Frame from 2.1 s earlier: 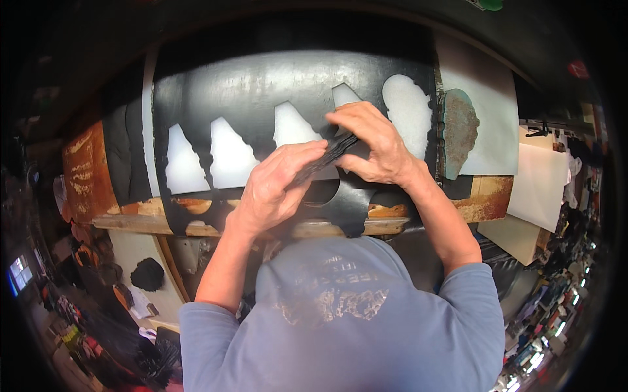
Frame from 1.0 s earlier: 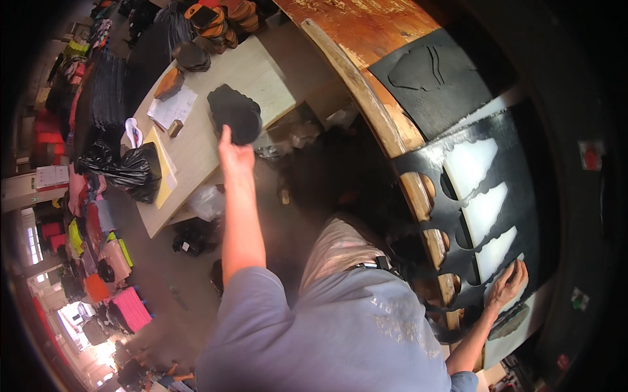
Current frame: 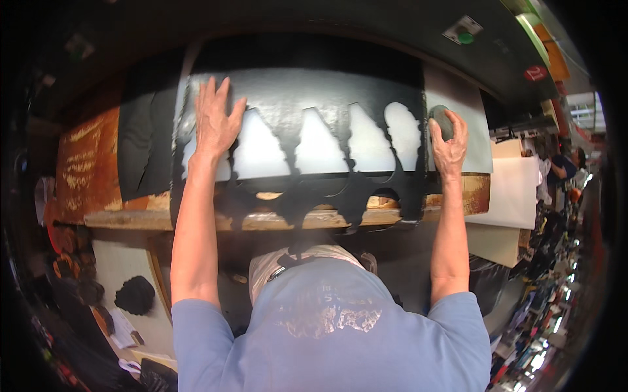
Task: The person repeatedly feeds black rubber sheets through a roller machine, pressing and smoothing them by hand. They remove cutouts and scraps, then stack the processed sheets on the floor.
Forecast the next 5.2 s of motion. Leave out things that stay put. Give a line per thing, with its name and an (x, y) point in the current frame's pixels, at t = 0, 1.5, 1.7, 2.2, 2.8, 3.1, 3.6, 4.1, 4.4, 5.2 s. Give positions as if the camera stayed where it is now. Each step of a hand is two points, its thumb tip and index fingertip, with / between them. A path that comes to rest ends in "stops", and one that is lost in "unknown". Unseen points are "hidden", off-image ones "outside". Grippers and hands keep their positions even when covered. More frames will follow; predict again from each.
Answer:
sole-shaped metal cutting die: (442, 124) (453, 120) (352, 102) (244, 108) (241, 125) (241, 125) (241, 125) (241, 125) (241, 125) (304, 101)
large black rubber sheet: (309, 98) (316, 122) (311, 122) (315, 129) stops
sliding wooden press table with white board: (285, 191) (285, 191) (285, 191) (285, 191) (289, 183) (288, 194) (282, 183) (269, 185) (260, 190) (269, 186)
left hand: (241, 102)/(224, 81) (217, 132)/(210, 109) (216, 131)/(205, 106) (218, 131)/(206, 106) (252, 190)/(249, 185) (260, 187)/(256, 191) (257, 173)/(253, 176) (264, 174)/(256, 177) (260, 180)/(255, 182) (219, 138)/(217, 115)
right hand: (428, 125)/(441, 113) (442, 123)/(455, 105) (345, 124)/(360, 81) (239, 130)/(245, 90) (310, 124)/(318, 105) (471, 82)/(460, 85) (382, 151)/(384, 160) (396, 147)/(391, 155) (286, 140)/(290, 117) (297, 133)/(297, 104)

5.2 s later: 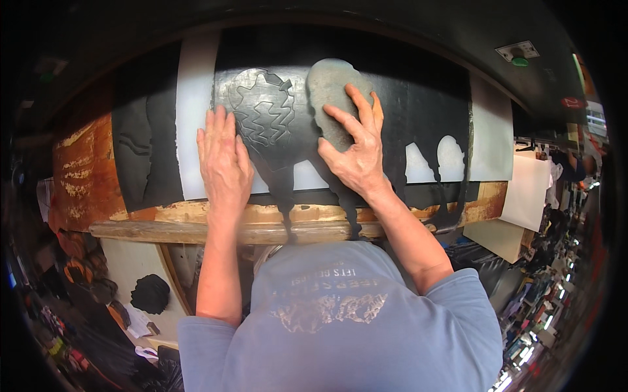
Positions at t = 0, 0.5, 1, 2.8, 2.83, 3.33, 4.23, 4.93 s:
sole-shaped metal cutting die: (337, 101) (328, 101) hidden (315, 94) (315, 94) (395, 96) (379, 92) hidden
sliding wooden press table with white board: (294, 201) (307, 202) (317, 194) (320, 195) (320, 195) (320, 195) (330, 195) (345, 192)
left hand: (235, 140)/(231, 114) (272, 197)/(270, 190) (296, 194)/(291, 201) (278, 127)/(286, 91) (279, 129)/(287, 94) (286, 124)/(294, 96) (319, 197)/(326, 191) (330, 191)/(329, 180)
right hand: (328, 140)/(329, 106) (310, 134)/(319, 102) (506, 121)/(503, 119) (304, 136)/(316, 78) (305, 137)/(317, 80) (385, 118)/(412, 69) (362, 118)/(387, 76) (433, 158)/(431, 158)

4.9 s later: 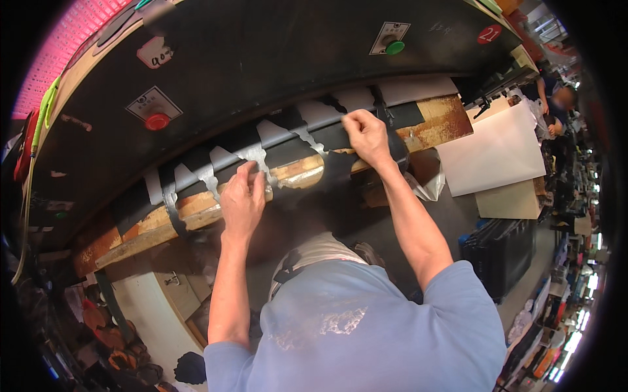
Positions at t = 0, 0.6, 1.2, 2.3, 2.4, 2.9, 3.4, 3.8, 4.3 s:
sole-shaped metal cutting die: hidden hidden (265, 88) (320, 65) (316, 63) hidden hidden hidden hidden
sliding wooden press table with white board: (275, 171) (273, 172) (280, 166) (280, 166) (280, 166) (264, 171) (279, 161) (272, 156) (259, 148)
left hand: (260, 174)/(253, 163) (268, 177)/(260, 165) (238, 126)/(237, 105) (251, 126)/(250, 107) (249, 137)/(250, 120) (268, 174)/(264, 169) (257, 154)/(252, 157) (245, 152)/(239, 153) (228, 143)/(222, 148)
right hand: (344, 114)/(347, 118) (334, 117)/(338, 124) (253, 114)/(263, 79) (307, 84)/(318, 65) (305, 83)/(315, 64) (366, 21)/(366, 28) (344, 118)/(353, 129) (326, 110)/(335, 119) (311, 118)/(319, 123)

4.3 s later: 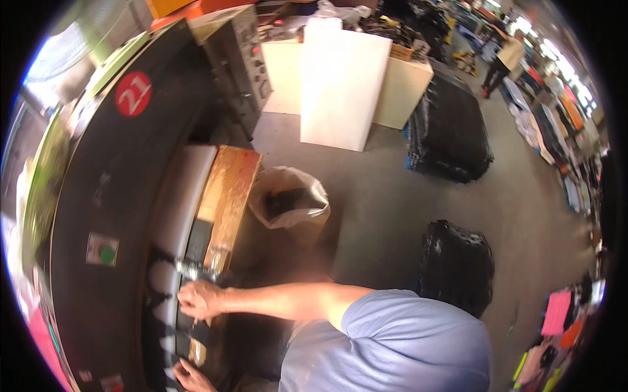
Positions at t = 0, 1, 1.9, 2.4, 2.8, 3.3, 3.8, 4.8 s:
sole-shaped metal cutting die: hidden (164, 288) (188, 234) stops
large black rubber sheet: (172, 318) (172, 318) (172, 318) (172, 318) (177, 339) (167, 352) (163, 365) (163, 351)
stack of black rubber sole cutouts: hidden hidden hidden (170, 382) (170, 382) (166, 381) (139, 353) (165, 352)
sliding wooden press table with white board: (196, 338) (272, 353) stops
left hand: (179, 359)/(182, 361) (181, 338)/(169, 332) (170, 330)/(158, 323) outside outside outside outside (167, 369)/(171, 366)
right hand: (184, 310)/(191, 305) (173, 320)/(159, 296) (205, 256)/(182, 235) (173, 354)/(159, 348) (195, 388)/(173, 384) (194, 391)/(173, 384) (134, 350)/(142, 352) (200, 367)/(169, 357)

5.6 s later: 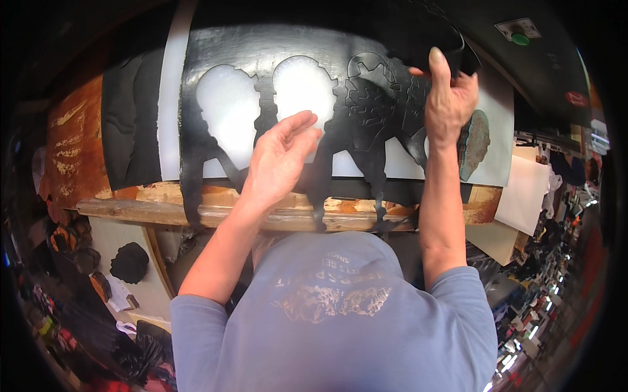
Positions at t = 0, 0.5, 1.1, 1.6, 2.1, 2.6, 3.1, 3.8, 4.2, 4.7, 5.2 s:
large black rubber sheet: (339, 103) (340, 100) (341, 92) (341, 97) (339, 90) (336, 86) (335, 84) (328, 79) stops
stack of black rubber sole cutouts: (432, 39) (370, 95) (376, 96) (470, 85) (424, 103) (489, 93) (433, 101) (507, 104) (386, 100) (359, 135) (363, 140)
left hand: (316, 130)/(308, 115) (344, 114)/(339, 109) (342, 118)/(350, 109) (370, 122)/(357, 108) (401, 114)/(377, 102) (398, 108)/(391, 105) (409, 112)/(416, 115) (399, 96)/(378, 77) (343, 75)/(324, 45) (326, 145)/(333, 112) (334, 148)/(347, 131)
right hand: (429, 53)/(434, 49) (350, 158)/(371, 106) (379, 120)/(390, 100) (480, 99)/(484, 99) (418, 144)/(428, 126) (479, 121)/(497, 107) (403, 135)/(427, 104) (496, 118)/(502, 112) (417, 135)/(408, 110) (370, 144)/(384, 121) (380, 143)/(388, 127)

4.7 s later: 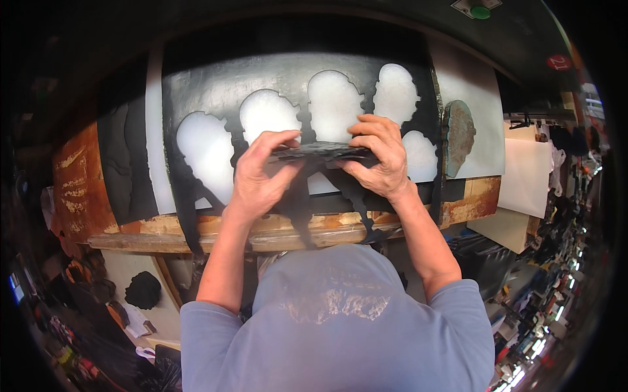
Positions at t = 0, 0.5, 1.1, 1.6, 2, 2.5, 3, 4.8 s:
sole-shaped metal cutting die: (458, 136) (458, 136) (458, 136) (458, 136) (458, 136) (458, 136) (458, 136) (228, 107)
stack of black rubber sole cutouts: (319, 153) (334, 154) (255, 186) (132, 307) (145, 290) (144, 291) stops
left hand: (298, 166)/(297, 134) (304, 168)/(310, 151) (227, 194)/(218, 169) (125, 318)/(120, 314) (140, 291)/(141, 283) (152, 292)/(138, 271) (167, 154)/(166, 131) (189, 143)/(182, 115)
right hand: (343, 157)/(352, 133) (352, 155)/(355, 138) (292, 183)/(287, 153) (313, 129)/(309, 123) (319, 126)/(316, 119) (296, 143)/(291, 140) (331, 120)/(332, 109) (228, 137)/(230, 82)

